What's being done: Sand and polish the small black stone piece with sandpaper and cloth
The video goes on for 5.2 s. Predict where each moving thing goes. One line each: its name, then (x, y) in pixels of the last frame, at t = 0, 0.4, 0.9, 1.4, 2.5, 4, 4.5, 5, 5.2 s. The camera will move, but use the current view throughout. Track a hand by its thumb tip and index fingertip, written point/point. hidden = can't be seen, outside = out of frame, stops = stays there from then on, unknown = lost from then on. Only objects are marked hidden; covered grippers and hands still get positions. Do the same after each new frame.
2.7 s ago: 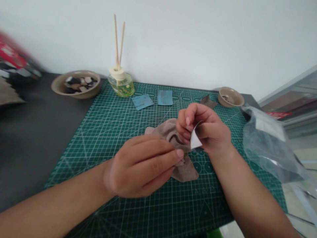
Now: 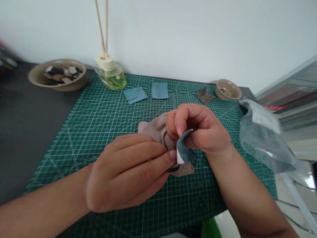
small black stone piece: hidden (170, 163) (165, 159) (157, 144) (158, 142) (162, 149) (152, 122) (156, 132) (158, 134)
curled blue sandpaper piece: (184, 148) (187, 147) (181, 152) (174, 135) (175, 137) (181, 139) (193, 99) (194, 90) (195, 94)
right hand: (182, 147)/(184, 135) (184, 148)/(187, 134) (166, 154)/(170, 140) (159, 149)/(164, 133) (160, 144)/(170, 136) (171, 149)/(180, 136) (190, 91)/(195, 92) (190, 98)/(193, 86) (190, 100)/(192, 89)

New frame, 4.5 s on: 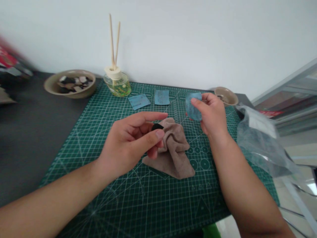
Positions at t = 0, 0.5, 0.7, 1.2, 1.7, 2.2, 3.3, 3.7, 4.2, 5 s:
small black stone piece: (158, 127) (161, 136) (162, 137) (164, 140) (166, 142) (167, 145) (172, 150) (170, 146) (167, 135) (167, 140)
curled blue sandpaper piece: (194, 106) (193, 97) (194, 101) (187, 92) (182, 98) (183, 98) hidden hidden (183, 100) (183, 100)
blue sandpaper square: (162, 97) (162, 97) (162, 97) (162, 97) (162, 97) (162, 97) (159, 97) (171, 97) (190, 125) (179, 143)
left hand: (167, 134)/(170, 120) (170, 141)/(176, 141) (171, 143)/(180, 149) (172, 145)/(179, 149) (174, 146)/(179, 148) (174, 148)/(182, 150) (174, 155)/(181, 154) (172, 151)/(178, 150) (171, 142)/(174, 139) (166, 140)/(173, 143)
right hand: (191, 99)/(195, 99) (191, 104)/(193, 94) (190, 106)/(192, 96) (190, 101)/(191, 97) (180, 108)/(181, 104) (181, 109)/(184, 104) (160, 100)/(162, 84) (176, 91)/(172, 89) (184, 122)/(187, 106) (169, 139)/(175, 134)

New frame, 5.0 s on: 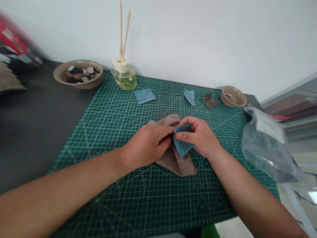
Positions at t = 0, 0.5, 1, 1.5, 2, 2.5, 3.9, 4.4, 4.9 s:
blue sandpaper square: (183, 141) (188, 144) (190, 143) (192, 142) (190, 143) (185, 144) (190, 147) stops
left hand: (170, 137)/(177, 140) (170, 138)/(180, 138) (171, 141)/(177, 142) (171, 137)/(177, 133) (168, 137)/(176, 137) (170, 140)/(173, 141) (171, 140)/(175, 139) (173, 142)/(175, 143) (173, 141)/(177, 139)
right hand: (173, 136)/(179, 131) (176, 138)/(185, 133) (179, 139)/(186, 132) (183, 135)/(191, 130) (183, 137)/(189, 132) (175, 139)/(182, 135) (180, 140)/(189, 136) (177, 142)/(187, 139) (180, 139)/(187, 135)

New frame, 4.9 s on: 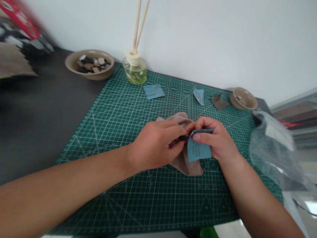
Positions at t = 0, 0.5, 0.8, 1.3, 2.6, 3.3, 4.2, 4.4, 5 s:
small black stone piece: (182, 138) (186, 141) hidden hidden (178, 128) (175, 124) (175, 124) (175, 126) (175, 123)
blue sandpaper square: (199, 146) (195, 99) (183, 93) hidden (186, 90) stops
blue sandpaper square: (154, 91) (154, 91) (154, 91) (150, 90) (203, 121) (191, 129) (199, 128) stops
left hand: (183, 139)/(187, 138) (184, 145)/(186, 144) (183, 146)/(185, 147) (181, 154)/(184, 153) (182, 131)/(186, 129) (176, 126)/(190, 122) (174, 125)/(186, 122) (174, 128)/(186, 128) (177, 126)/(187, 124)
right hand: (191, 138)/(198, 134) (197, 91)/(199, 91) (183, 85)/(182, 84) (148, 95)/(155, 81) (199, 112)/(199, 111) (180, 125)/(189, 124) (187, 122)/(194, 120) (182, 125)/(191, 121) (183, 122)/(192, 120)

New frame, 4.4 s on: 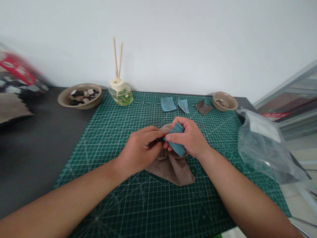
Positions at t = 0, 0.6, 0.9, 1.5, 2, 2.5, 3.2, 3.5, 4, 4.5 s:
left hand: (160, 141)/(171, 140) (162, 139)/(171, 135) (164, 138)/(165, 132) (163, 140)/(163, 140) (164, 141)/(165, 140) (163, 140)/(164, 138) (165, 139)/(162, 136) stops
right hand: (163, 139)/(173, 133) (164, 136)/(174, 132) (165, 134)/(175, 131) (167, 133)/(177, 130) (166, 134)/(175, 131) (167, 133)/(176, 129) (168, 131)/(177, 128) (168, 134)/(177, 132) (167, 134)/(175, 131) (171, 133)/(178, 131)

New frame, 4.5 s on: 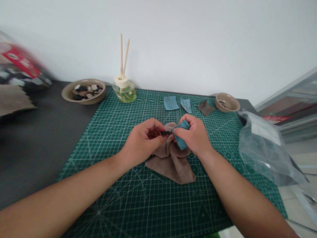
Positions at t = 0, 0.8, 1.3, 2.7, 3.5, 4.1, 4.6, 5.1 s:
small black stone piece: (165, 133) (166, 130) (167, 131) hidden hidden hidden (156, 126) (166, 133)
blue sandpaper square: (181, 135) (181, 137) (181, 138) hidden (146, 105) stops
left hand: (168, 137)/(165, 134) (170, 136)/(166, 132) (168, 133)/(170, 127) unknown
right hand: (174, 131)/(181, 130) (171, 132)/(179, 130) (171, 133)/(178, 131) (170, 127)/(172, 125) (161, 138)/(165, 125) (164, 131)/(167, 126) (168, 124)/(171, 123) (163, 139)/(160, 130)

